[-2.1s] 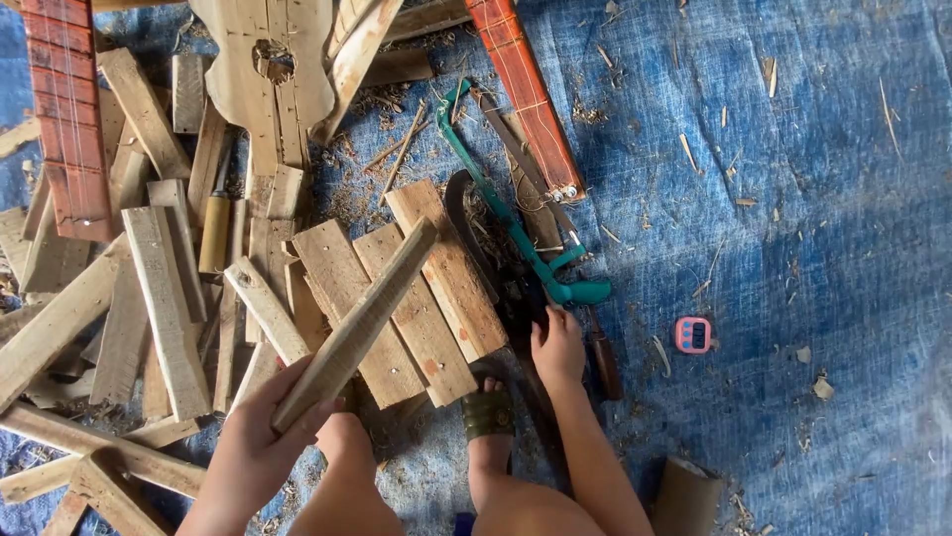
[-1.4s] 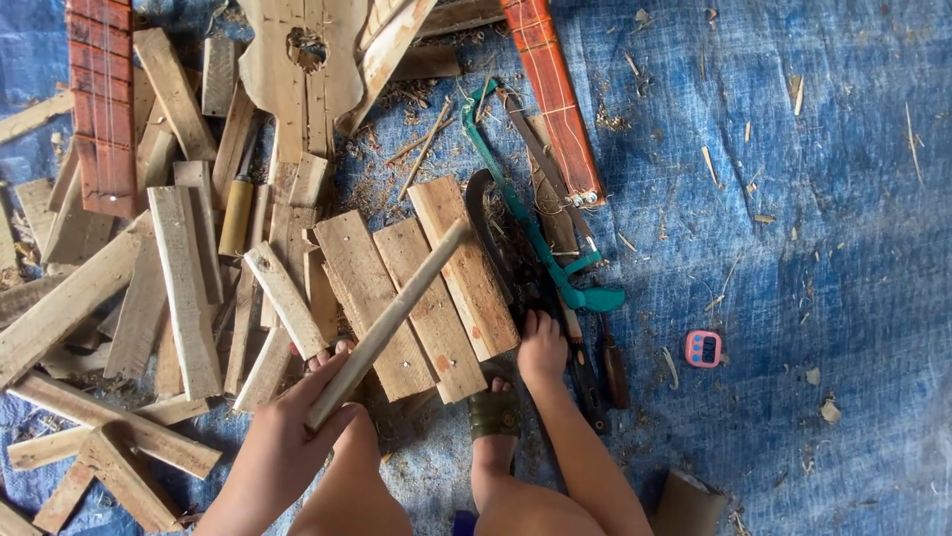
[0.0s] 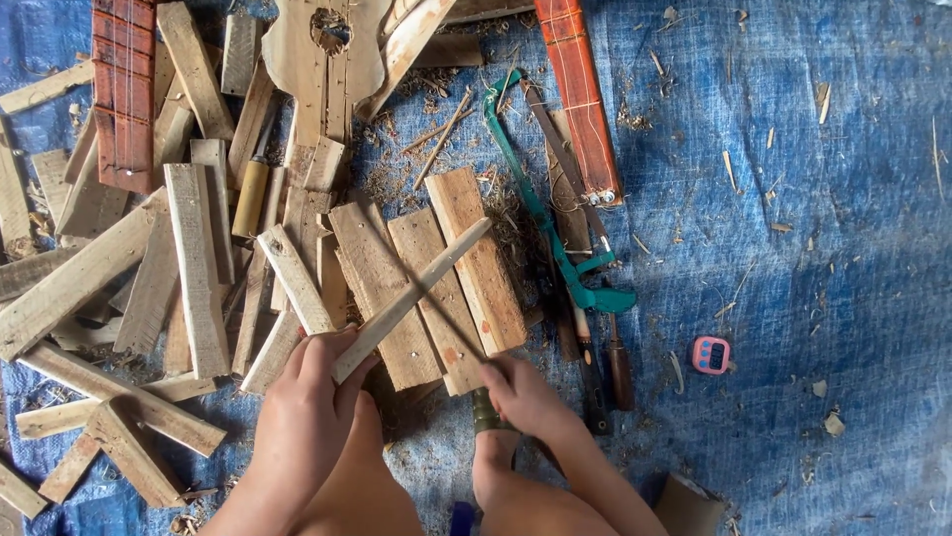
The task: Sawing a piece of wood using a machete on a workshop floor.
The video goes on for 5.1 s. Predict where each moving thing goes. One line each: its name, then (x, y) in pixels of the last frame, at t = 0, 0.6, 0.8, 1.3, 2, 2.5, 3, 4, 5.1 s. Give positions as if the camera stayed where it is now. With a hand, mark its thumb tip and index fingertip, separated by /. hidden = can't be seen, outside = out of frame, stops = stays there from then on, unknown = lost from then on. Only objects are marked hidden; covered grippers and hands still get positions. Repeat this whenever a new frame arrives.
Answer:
tapered wooden stick: (408, 302) (415, 303) (412, 299) (408, 301) (410, 318) (409, 330) (404, 325) (408, 331) (382, 339)
curved dark machete: (452, 325) (493, 295) (486, 301) (488, 299) (492, 308) (494, 311) (466, 326) (497, 307) (482, 319)
left hand: (365, 366)/(346, 343) (369, 372)/(356, 340) (360, 368)/(352, 338) (359, 372)/(349, 339) (355, 384)/(348, 352) (355, 386)/(351, 361) (348, 386)/(341, 354) (366, 395)/(353, 371) (310, 427)/(297, 395)
right hand: (480, 370)/(481, 390) (513, 334)/(508, 351) (505, 342)/(498, 350) (507, 342)/(505, 365) (509, 346)/(503, 365) (513, 354)/(509, 362) (494, 370)/(499, 386) (518, 348)/(518, 356) (510, 364)/(507, 376)

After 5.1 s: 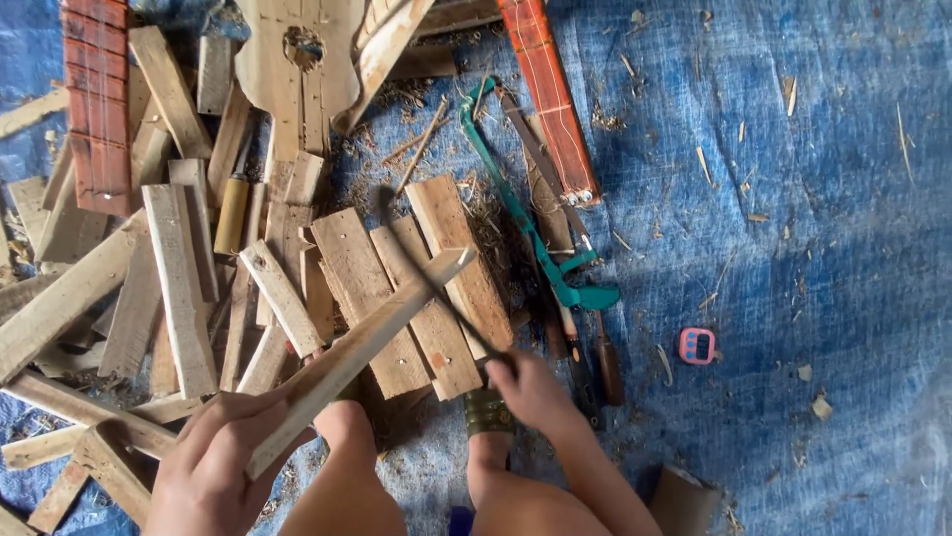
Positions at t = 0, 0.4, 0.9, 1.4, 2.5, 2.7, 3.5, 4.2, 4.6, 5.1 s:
tapered wooden stick: (361, 348) (353, 342) (368, 356) (346, 356) (344, 344) (339, 342) (363, 327) (389, 320) stops
curved dark machete: (464, 323) (454, 326) (450, 330) (506, 282) (448, 314) (478, 276) (522, 264) (450, 326) (444, 345) (450, 332)
left hand: (293, 441)/(278, 410) (300, 444)/(268, 420) (307, 446)/(282, 433) (271, 450)/(237, 434) (286, 446)/(262, 431) (292, 448)/(272, 428) (294, 434)/(292, 410) (334, 389)/(338, 360) stops
right hand: (495, 366)/(494, 378) (485, 370)/(486, 375) (489, 366)/(491, 371) (530, 318)/(529, 340) (480, 350)/(479, 358) (502, 315)/(505, 333) (529, 304)/(526, 331) (480, 363)/(486, 380) (479, 382)/(480, 395) (481, 366)/(489, 388)

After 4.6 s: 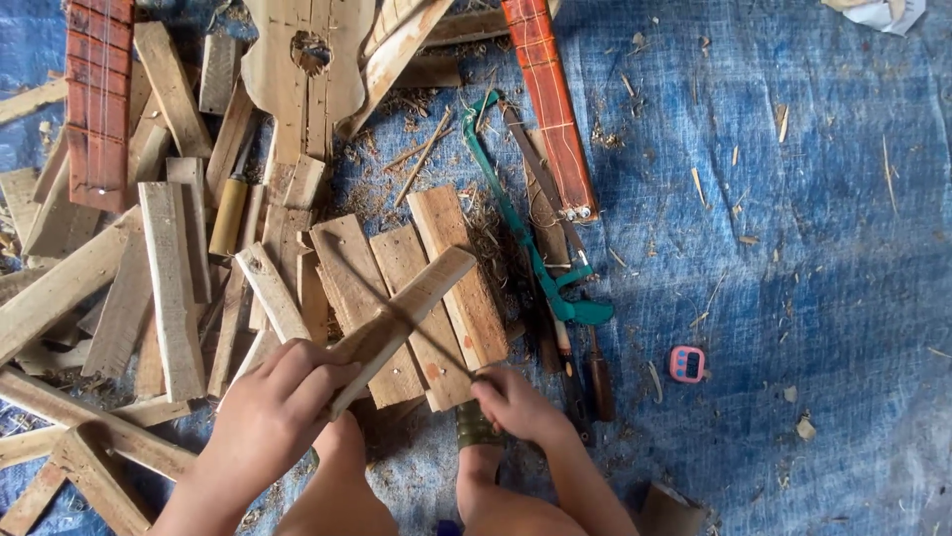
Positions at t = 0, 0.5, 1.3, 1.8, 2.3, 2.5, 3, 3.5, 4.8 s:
tapered wooden stick: (391, 328) (396, 322) (385, 318) (393, 314) (404, 324) (407, 327) (390, 327) (395, 346) (380, 355)
curved dark machete: (443, 350) (449, 337) (460, 337) (439, 354) (454, 343) (487, 319) (449, 331) (435, 347) (493, 298)
left hand: (343, 394)/(347, 366) (343, 396)/(350, 366) (360, 380)/(311, 321) (363, 369)/(280, 307) (383, 386)/(328, 329) (385, 392)/(334, 336) (299, 406)/(326, 341) (379, 384)/(383, 366) (350, 423)/(368, 389)
right hand: (477, 389)/(477, 402) (480, 373)/(487, 395) (478, 378)/(484, 399) (470, 395)/(474, 407) (480, 388)/(484, 406) (496, 351)/(501, 382) (469, 368)/(472, 384) (457, 383)/(468, 382) (519, 328)/(537, 333)

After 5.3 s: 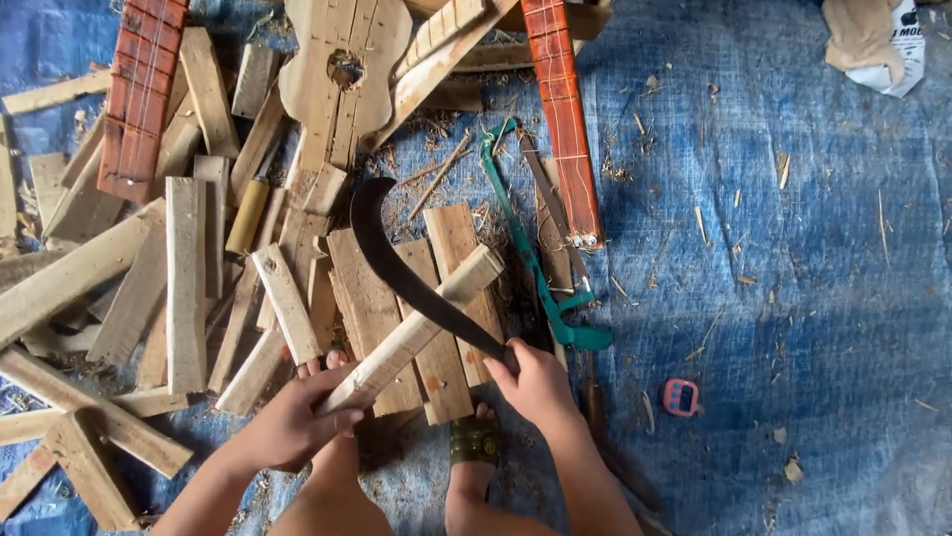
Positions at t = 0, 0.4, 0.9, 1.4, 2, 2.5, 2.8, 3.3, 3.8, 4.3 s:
tapered wooden stick: (402, 345) (395, 328) (402, 351) (375, 313) (373, 328) (382, 329) (397, 334) (413, 332) (399, 330) (390, 340)
curved dark machete: (473, 331) (530, 308) (466, 342) (438, 359) (432, 363) (468, 345) (429, 372) (447, 369) (447, 363) (439, 373)
left hand: (355, 421)/(366, 373) (356, 389)/(361, 342) (391, 405)/(366, 370) (293, 365)/(318, 332) (308, 390)/(308, 360) (320, 389)/(312, 372) (350, 414)/(329, 371) (361, 414)/(351, 365) (356, 414)/(331, 363) (345, 410)/(319, 381)
right hand: (490, 363)/(508, 365) (531, 347)/(534, 361) (480, 379)/(486, 382) (458, 392)/(467, 399) (454, 395)/(461, 405) (477, 373)/(479, 401) (457, 410)/(466, 427) (471, 410)/(482, 432) (472, 403)/(477, 416) (457, 402)/(470, 426)

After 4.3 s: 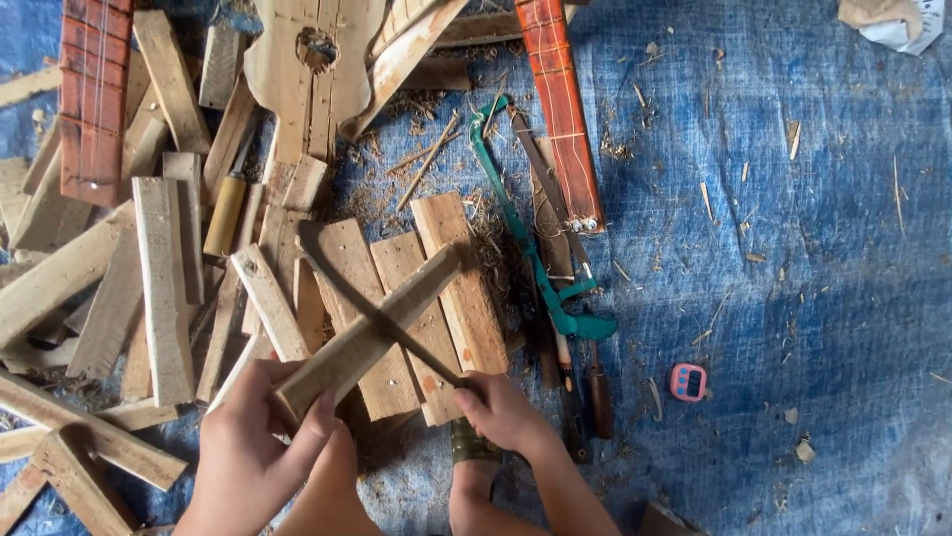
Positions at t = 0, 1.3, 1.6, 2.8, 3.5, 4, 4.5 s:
tapered wooden stick: (372, 332) (380, 330) (385, 333) (386, 335) (393, 323) (377, 332) (385, 342)
curved dark machete: (430, 360) (448, 345) (434, 363) (449, 361) (427, 389) (443, 366) (457, 345)
left hand: (326, 408)/(298, 378) (327, 399)/(310, 382) (334, 402)/(314, 380) (327, 394)/(315, 384) (354, 405)/(321, 356) (347, 426)/(289, 380) (353, 443)/(302, 392)
right hand: (449, 390)/(464, 412) (469, 391)/(476, 417) (468, 404)/(479, 425) (473, 402)/(471, 427) (464, 429)/(464, 442) (468, 400)/(469, 421) (483, 386)/(478, 406)

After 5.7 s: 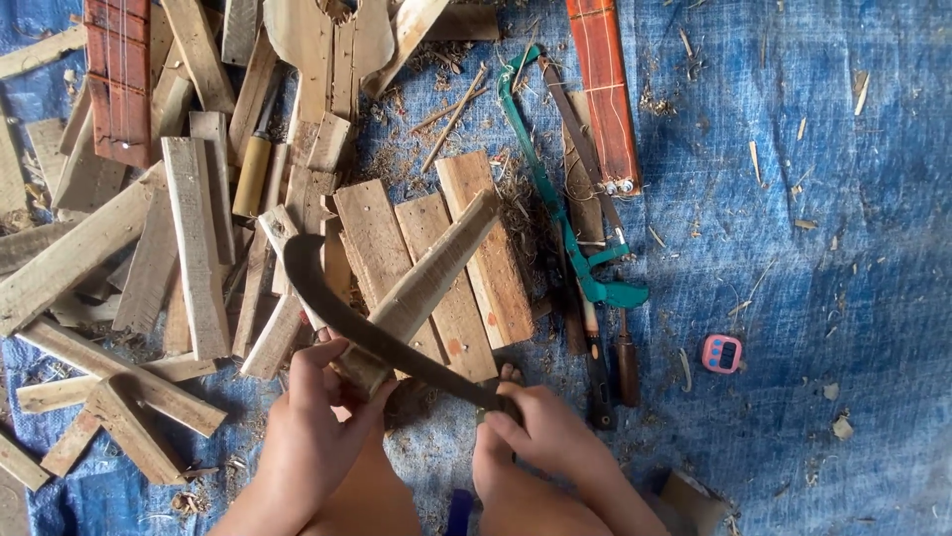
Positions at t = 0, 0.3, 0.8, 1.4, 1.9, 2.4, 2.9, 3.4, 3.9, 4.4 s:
tapered wooden stick: (421, 290) (412, 290) (412, 286) (410, 291) (398, 293) (384, 305) (374, 296) (381, 293) (396, 300) (383, 297)
curved dark machete: (446, 380) (457, 361) (450, 358) (490, 315) (489, 317) (503, 303) (480, 331) (444, 355) (453, 347) (445, 356)
left hand: (380, 395)/(334, 350) (381, 393)/(328, 344) (385, 392)/(335, 342) (384, 393)/(335, 350) (386, 389)/(338, 345) (391, 386)/(340, 341) (368, 386)/(326, 338) (365, 396)/(325, 334) (358, 402)/(352, 351) (334, 399)/(344, 342)
right hand: (496, 417)/(495, 424) (499, 405)/(501, 416) (494, 398)/(494, 409) (516, 358)/(513, 377) (521, 362)/(521, 383) (529, 348)/(530, 372) (507, 370)/(514, 395) (489, 403)/(475, 391) (497, 393)/(492, 404) (491, 400)/(496, 415)

